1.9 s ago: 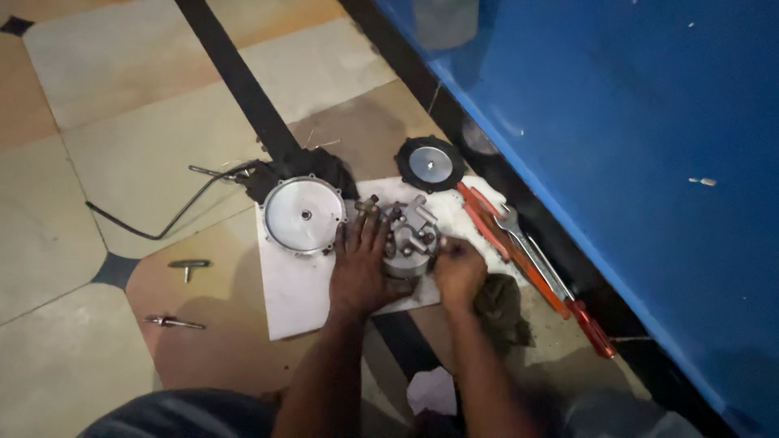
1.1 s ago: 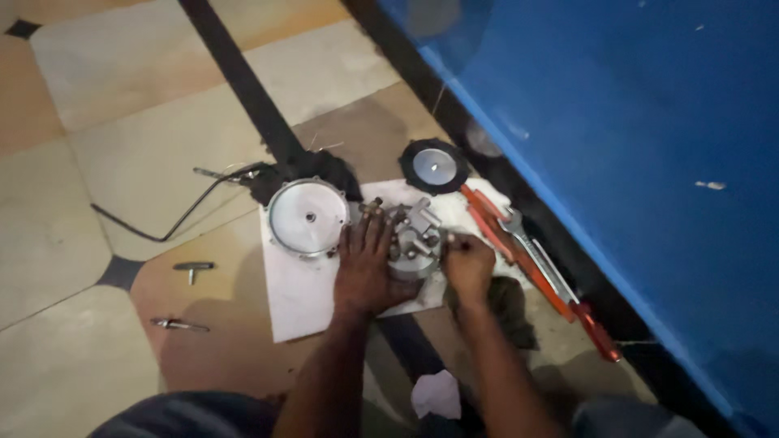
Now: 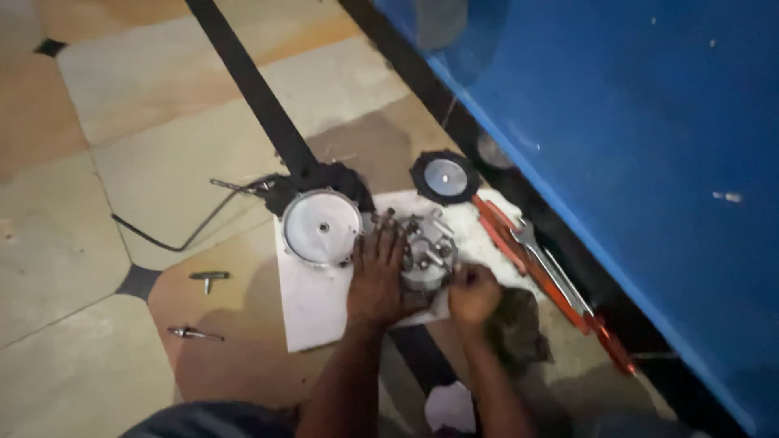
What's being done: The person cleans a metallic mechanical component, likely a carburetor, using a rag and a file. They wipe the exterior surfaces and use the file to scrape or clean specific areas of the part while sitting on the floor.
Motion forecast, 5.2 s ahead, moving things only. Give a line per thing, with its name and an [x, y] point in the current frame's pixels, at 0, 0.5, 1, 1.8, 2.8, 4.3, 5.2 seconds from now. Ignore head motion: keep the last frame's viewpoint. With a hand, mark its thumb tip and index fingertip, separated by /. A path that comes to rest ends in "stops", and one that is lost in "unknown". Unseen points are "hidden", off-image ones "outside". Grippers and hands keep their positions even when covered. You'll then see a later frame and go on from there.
short dark flat file: hidden hidden [490, 263] [454, 243] hidden [447, 257] [449, 264]
left hand: [427, 303]/[399, 230] [427, 304]/[397, 232] [414, 303]/[406, 225] [438, 289]/[410, 225] [434, 294]/[406, 228] stops
right hand: [457, 264]/[459, 268] [453, 274]/[455, 261] [492, 276]/[491, 266] [456, 244]/[460, 244] [447, 293]/[451, 271] [444, 272]/[439, 253] [457, 276]/[452, 262]

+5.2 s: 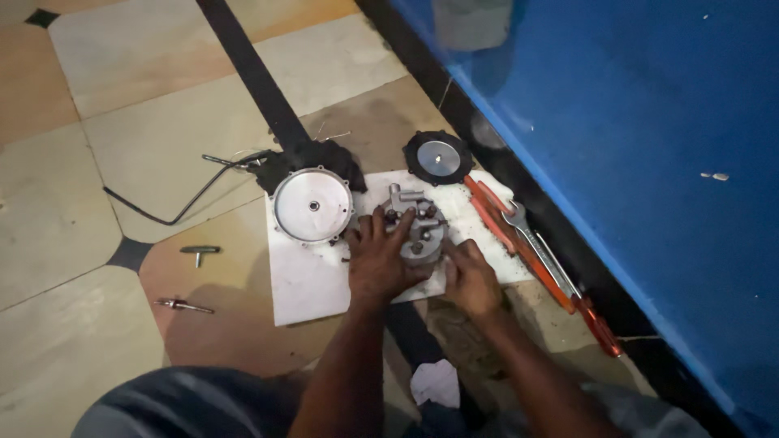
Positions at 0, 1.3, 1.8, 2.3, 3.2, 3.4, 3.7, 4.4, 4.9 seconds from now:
dirty olive-brown rag: [472, 333] [472, 333] [472, 333] [472, 333] [472, 333] [472, 333] [473, 332] [432, 298] [452, 278]
short dark flat file: [447, 246] [430, 246] [432, 245] hidden hidden [491, 226] [503, 263] stops
left hand: [428, 272]/[410, 209] [431, 273]/[409, 209] [429, 265]/[409, 209] [427, 265]/[411, 208] [431, 261]/[412, 207] [423, 273]/[408, 209] [428, 273]/[409, 209] [416, 255]/[408, 208] [398, 249]/[407, 207]
right hand: [454, 257]/[450, 244] [437, 259]/[432, 241] [433, 256]/[426, 242] [437, 254]/[430, 243] [438, 268]/[437, 265] [496, 240]/[491, 224] [461, 314]/[473, 280] [421, 271]/[418, 256] [408, 266]/[426, 241]

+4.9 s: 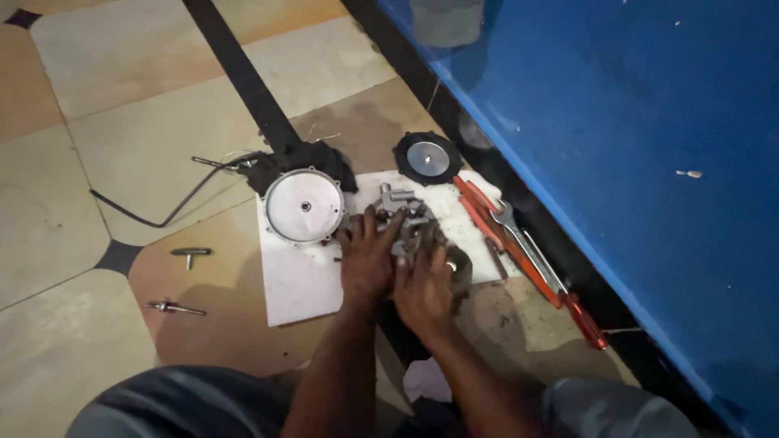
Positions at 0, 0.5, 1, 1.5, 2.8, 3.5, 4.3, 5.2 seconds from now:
grey metal carburetor body: [404, 227] [405, 224] [406, 223] [407, 224] [412, 225] [421, 235] [417, 226] [421, 225]
dirty olive-brown rag: [446, 270] [446, 258] [450, 253] [439, 257] [458, 287] [479, 286] [459, 270] [447, 276]
left hand: [392, 247]/[401, 205] [412, 270]/[401, 210] [415, 264]/[406, 211] [406, 258]/[404, 209] [424, 272]/[406, 197] [426, 278]/[428, 197] [424, 253]/[423, 192] [438, 247]/[427, 187]
right hand: [403, 263]/[420, 239] [405, 229]/[447, 208] [405, 234]/[444, 200] [401, 231]/[452, 208] [489, 262]/[493, 257] [492, 238]/[478, 231] [417, 272]/[433, 246] [446, 281]/[439, 248]

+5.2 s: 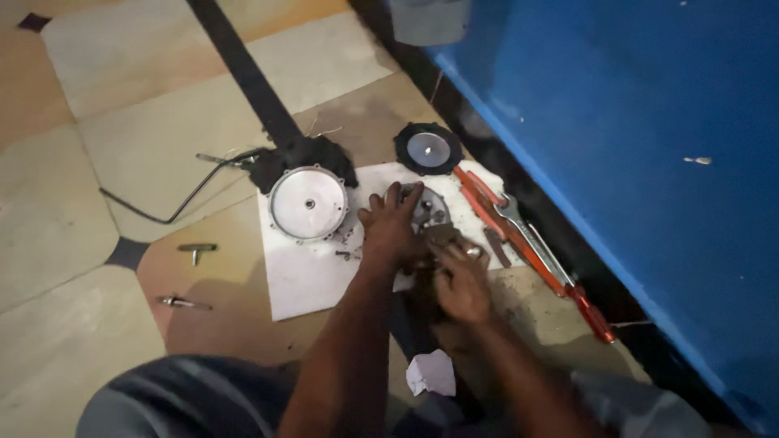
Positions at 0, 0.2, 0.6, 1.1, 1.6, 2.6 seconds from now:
left hand: [432, 241]/[420, 182] [427, 258]/[416, 186] [419, 272]/[411, 202] [416, 276]/[407, 207] [407, 278]/[404, 206] [421, 267]/[411, 204]
right hand: [440, 275]/[432, 242] [454, 260]/[451, 230] [427, 270]/[419, 245] [425, 275]/[417, 239] [394, 273]/[413, 227] [426, 243]/[437, 221]

